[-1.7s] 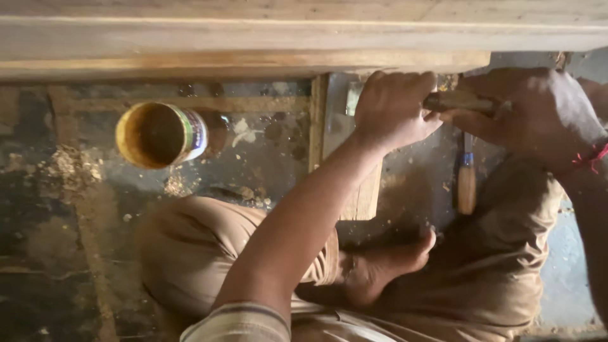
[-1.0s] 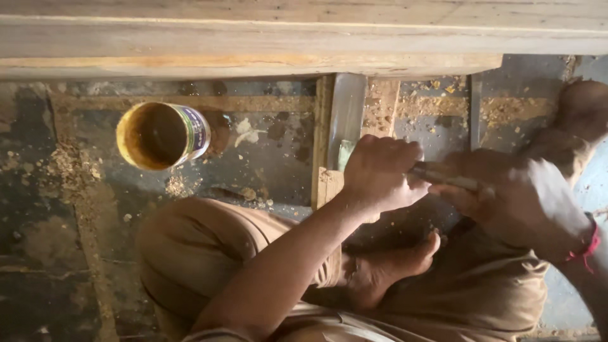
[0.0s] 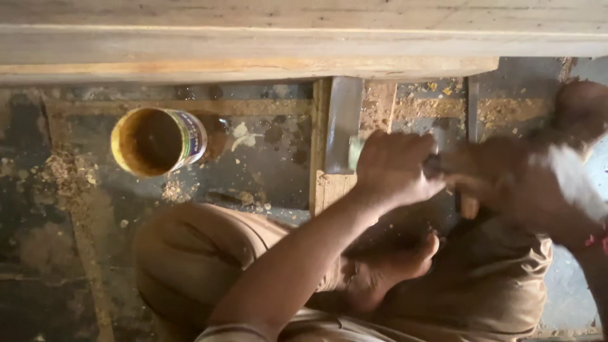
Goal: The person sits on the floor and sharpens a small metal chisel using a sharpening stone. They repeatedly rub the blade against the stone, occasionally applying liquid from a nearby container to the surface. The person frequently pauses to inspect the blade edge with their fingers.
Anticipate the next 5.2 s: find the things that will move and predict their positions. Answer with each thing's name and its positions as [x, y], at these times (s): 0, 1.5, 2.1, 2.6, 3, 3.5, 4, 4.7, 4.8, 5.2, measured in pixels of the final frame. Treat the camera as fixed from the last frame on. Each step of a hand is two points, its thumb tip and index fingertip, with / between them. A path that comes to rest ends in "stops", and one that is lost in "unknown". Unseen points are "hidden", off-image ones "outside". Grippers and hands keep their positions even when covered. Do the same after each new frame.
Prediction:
wide-bladed chisel with wooden handle: [433, 166] [425, 151] [434, 127] [433, 116] [434, 120] [431, 130] [421, 129] [447, 337] [450, 341] outside
left hand: [449, 166]/[424, 151] [432, 167]/[422, 127] [441, 145]/[423, 120] [436, 137]/[426, 117] [439, 147]/[425, 126] [442, 156]/[428, 124] [427, 149]/[437, 102] outside/[350, 323] outside/[350, 328] outside/[346, 328]
right hand: [461, 167]/[462, 156] [435, 164]/[435, 148] [448, 147]/[449, 129] [464, 141]/[470, 122] [457, 148]/[456, 128] [447, 151]/[445, 132] [442, 153]/[455, 129] outside/[491, 315] stops

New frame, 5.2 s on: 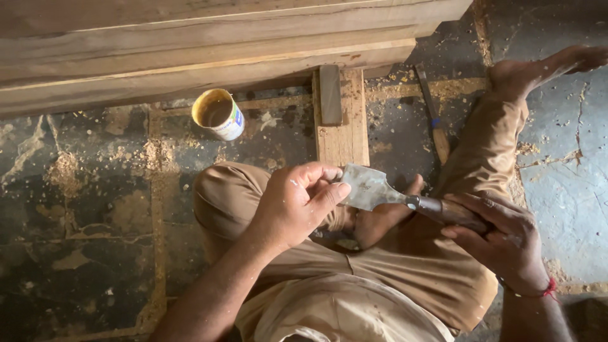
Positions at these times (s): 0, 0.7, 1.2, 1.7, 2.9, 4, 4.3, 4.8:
wide-bladed chisel with wooden handle: [419, 203] [410, 214] [405, 213] [409, 205] [398, 211] [400, 159] [372, 113] [362, 94]
left hand: [346, 190]/[339, 183] [338, 170]/[323, 193] [342, 178]/[324, 199] [341, 203]/[343, 185] [326, 199]/[338, 181] [224, 109]/[220, 111] [298, 77]/[301, 81] [357, 137]/[330, 99]
right hand: [447, 234]/[456, 196] [443, 241]/[449, 203] [436, 239]/[443, 203] [440, 234]/[446, 199] [427, 233]/[423, 207] [418, 170]/[421, 159] [387, 122]/[394, 110] [373, 98]/[383, 91]

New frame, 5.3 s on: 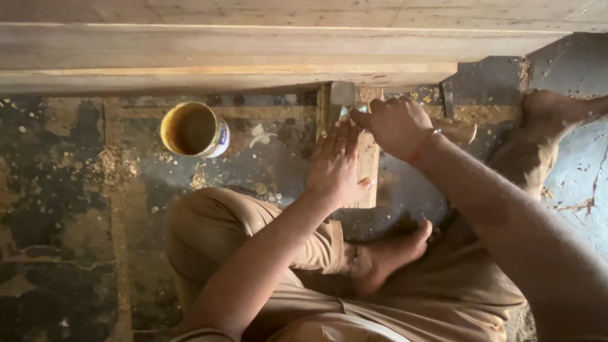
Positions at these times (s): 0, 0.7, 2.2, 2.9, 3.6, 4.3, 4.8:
wide-bladed chisel with wooden handle: [404, 123] [404, 107] [404, 161] [410, 117] [402, 162] [414, 113] [414, 101]
left hand: [370, 181]/[351, 122] [376, 182]/[356, 116] [363, 210]/[356, 139] [367, 178]/[358, 107] [361, 203]/[354, 133] [371, 176]/[358, 111] [376, 180]/[359, 108]
right hand: [371, 123]/[355, 113] [361, 115]/[350, 103] [363, 146]/[359, 125] [366, 117]/[362, 100] [358, 147]/[356, 131] [367, 117]/[361, 102] [366, 113]/[357, 97]

